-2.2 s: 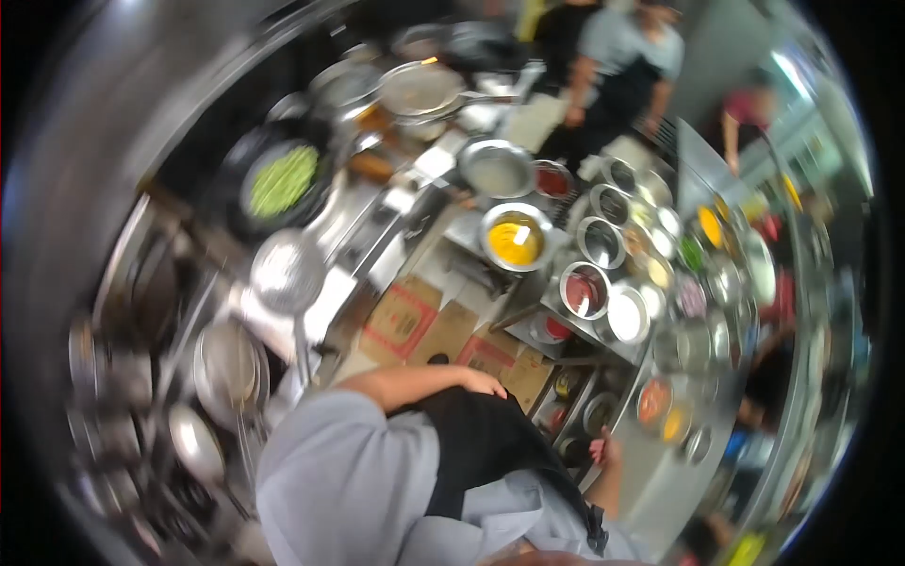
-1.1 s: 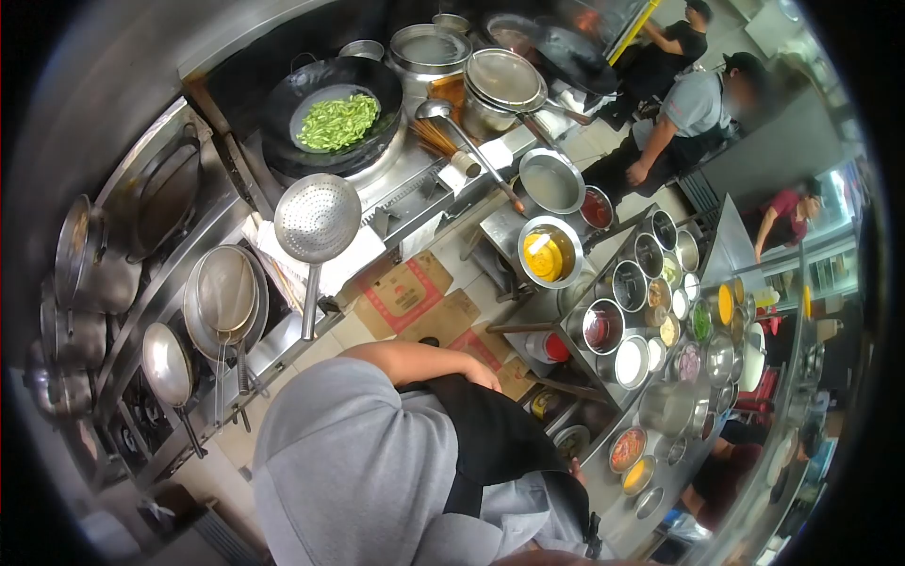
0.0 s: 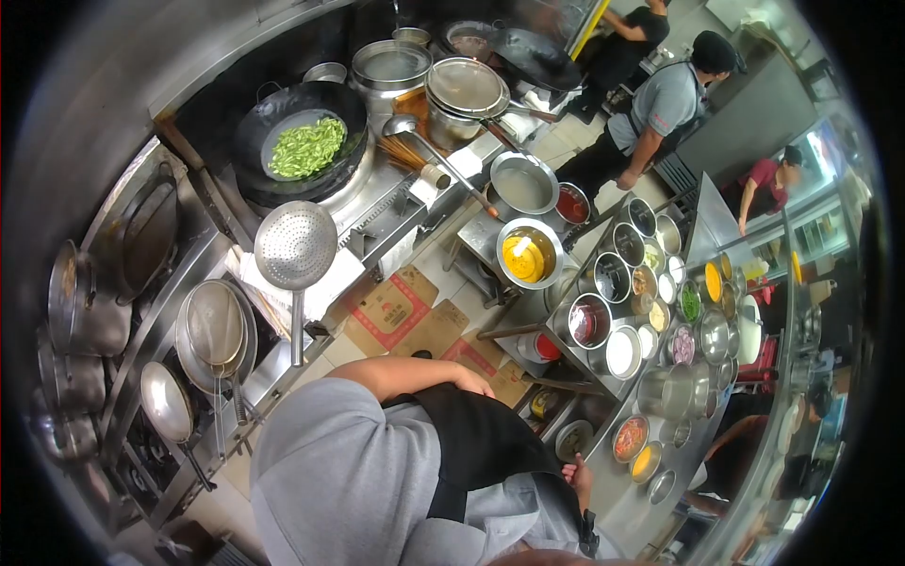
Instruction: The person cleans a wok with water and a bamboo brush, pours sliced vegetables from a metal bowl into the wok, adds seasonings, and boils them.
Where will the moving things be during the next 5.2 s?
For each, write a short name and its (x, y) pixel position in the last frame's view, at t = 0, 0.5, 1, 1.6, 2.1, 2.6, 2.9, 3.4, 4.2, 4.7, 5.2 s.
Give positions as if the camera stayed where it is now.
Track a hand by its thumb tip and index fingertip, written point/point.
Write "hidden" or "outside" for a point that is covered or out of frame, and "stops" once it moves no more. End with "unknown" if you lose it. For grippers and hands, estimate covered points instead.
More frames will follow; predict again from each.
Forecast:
left hand: (487, 404)/(490, 408) (483, 407)/(493, 409) (495, 416)/(499, 415) (500, 429)/(501, 430) (528, 447)/(531, 445) (559, 453)/(566, 452) (553, 444)/(559, 442) (522, 426)/(525, 425) (477, 350)/(489, 343) (438, 312)/(452, 290) (409, 286)/(406, 284)
right hand: (581, 448)/(568, 463) (583, 449)/(567, 466) (585, 455)/(569, 467) (599, 484)/(585, 480) (597, 479)/(589, 479) (602, 458)/(582, 475) (580, 444)/(568, 462) (526, 421)/(530, 423) (488, 353)/(490, 351) (444, 303)/(452, 310) (403, 246)/(405, 235)

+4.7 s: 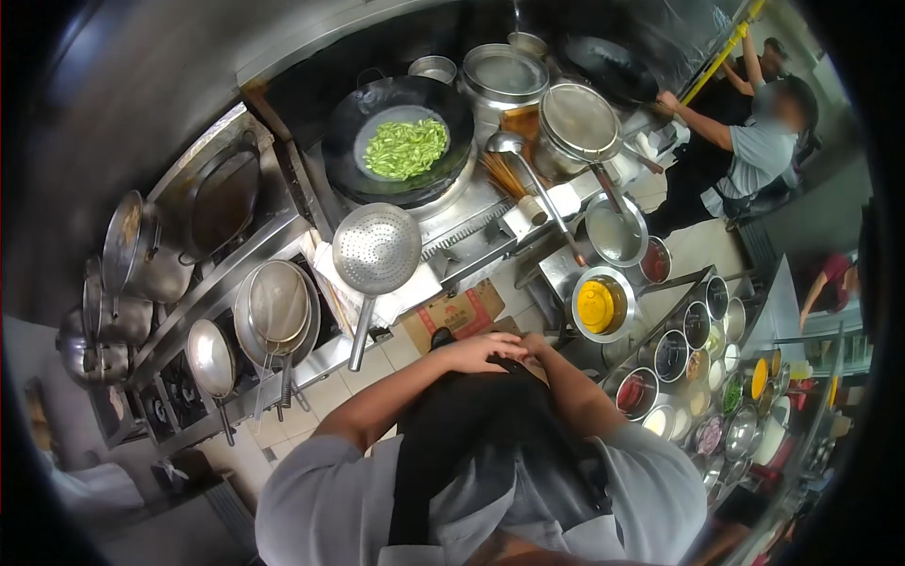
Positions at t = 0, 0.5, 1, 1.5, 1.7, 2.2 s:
folded white cloth: (465, 273) (476, 277) (491, 284) (487, 287) hidden hidden
left hand: (505, 367)/(524, 350) (481, 320)/(479, 316) (478, 280)/(468, 281) (457, 316)/(460, 311) (435, 348)/(435, 340) (441, 339)/(433, 329)
right hand: (509, 339)/(515, 347) (485, 274)/(489, 261) (502, 269)/(502, 271) (507, 292)/(512, 291) (517, 322)/(522, 317) (528, 339)/(526, 338)

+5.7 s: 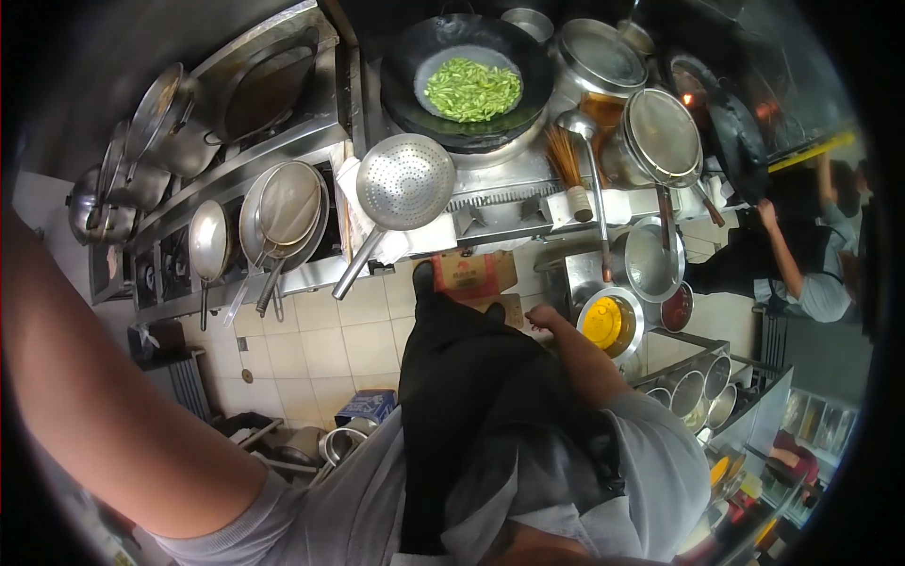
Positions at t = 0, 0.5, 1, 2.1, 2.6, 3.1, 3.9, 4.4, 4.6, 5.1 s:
perforated steel skimmer: (404, 183) (404, 183) (404, 183) (392, 206) (558, 94) (587, 109) (594, 113) (595, 108) (595, 97) (574, 91)
long steel ladle with wooden grip: (595, 184) (595, 184) (595, 184) (623, 86) (612, 71) (629, 75) (630, 112) (646, 134) (649, 141) (639, 97)

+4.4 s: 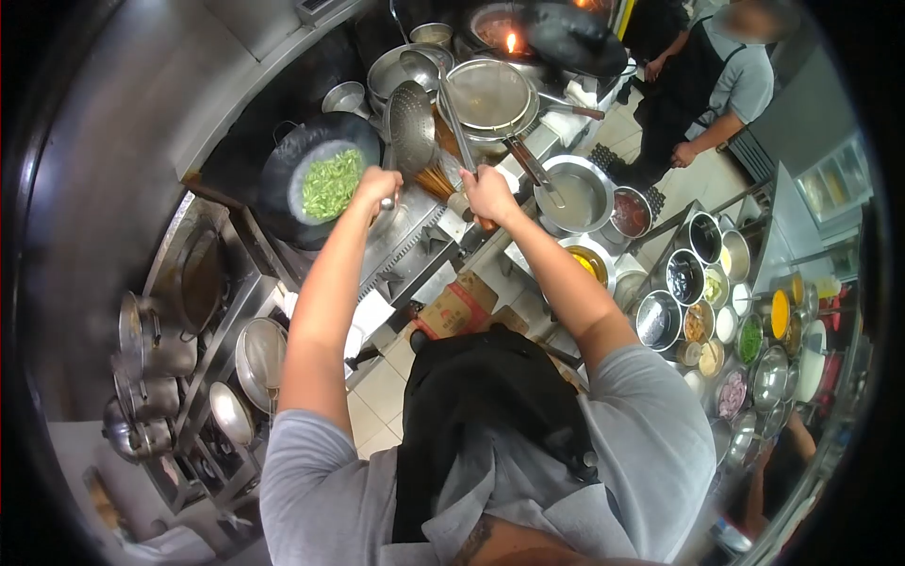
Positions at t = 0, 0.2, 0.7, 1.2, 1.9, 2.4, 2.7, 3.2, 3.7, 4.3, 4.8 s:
perforated steel skimmer: (410, 130) (403, 123) (375, 137) (402, 136) (407, 138) (414, 141) (412, 139) (404, 138) (391, 99) (262, 288) (313, 299)
long steel ladle with wooden grip: (452, 116) (457, 120) (428, 92) (397, 82) (396, 86) (413, 138) (425, 155) (446, 170) (458, 188) (445, 173) (411, 174)
left hand: (400, 175)/(399, 179) (394, 195)/(392, 192) (379, 241)/(369, 221) (406, 200)/(403, 198) (406, 176)/(405, 180) (408, 175)/(406, 178) (409, 177)/(407, 181) (407, 187)/(399, 186) (387, 213)/(362, 190) (301, 382)/(300, 359) (323, 377)/(331, 362)
right hand: (461, 165)/(473, 184) (469, 177)/(479, 189) (440, 134)/(452, 143) (399, 88)/(398, 89) (410, 83)/(412, 84) (425, 140)/(422, 153) (446, 167)/(452, 175) (462, 216)/(478, 227) (483, 236)/(494, 234) (479, 238)/(489, 238) (440, 223)/(447, 231)

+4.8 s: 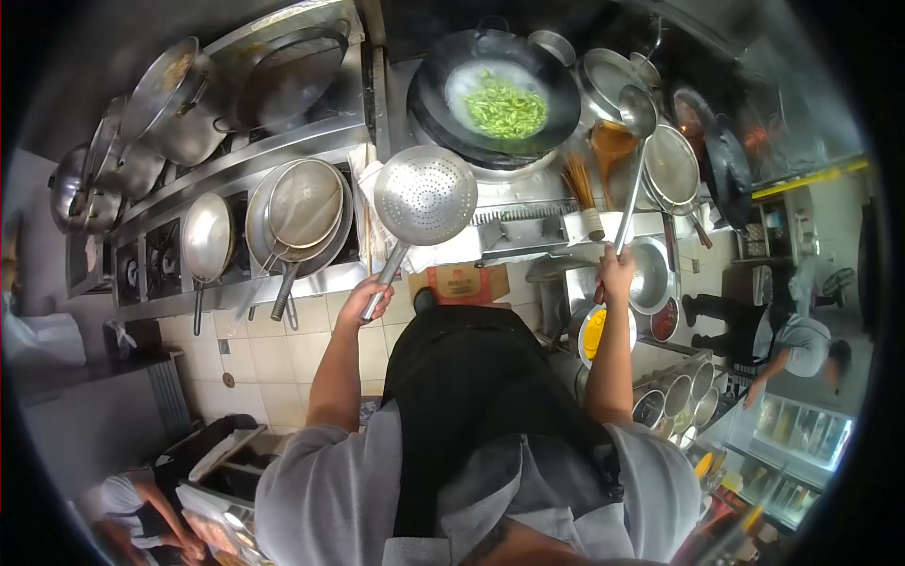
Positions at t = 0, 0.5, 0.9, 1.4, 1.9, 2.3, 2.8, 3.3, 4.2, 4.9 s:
perforated steel skimmer: (426, 195) (436, 191) (449, 192) stops
long steel ladle with wooden grip: (632, 191) (632, 202) (620, 204) (608, 202) stops
left hand: (384, 281)/(397, 269) (390, 271)/(398, 264) (427, 240)/(415, 234) (553, 190)/(554, 174) (551, 155)/(547, 153) (549, 157)/(544, 157) stops

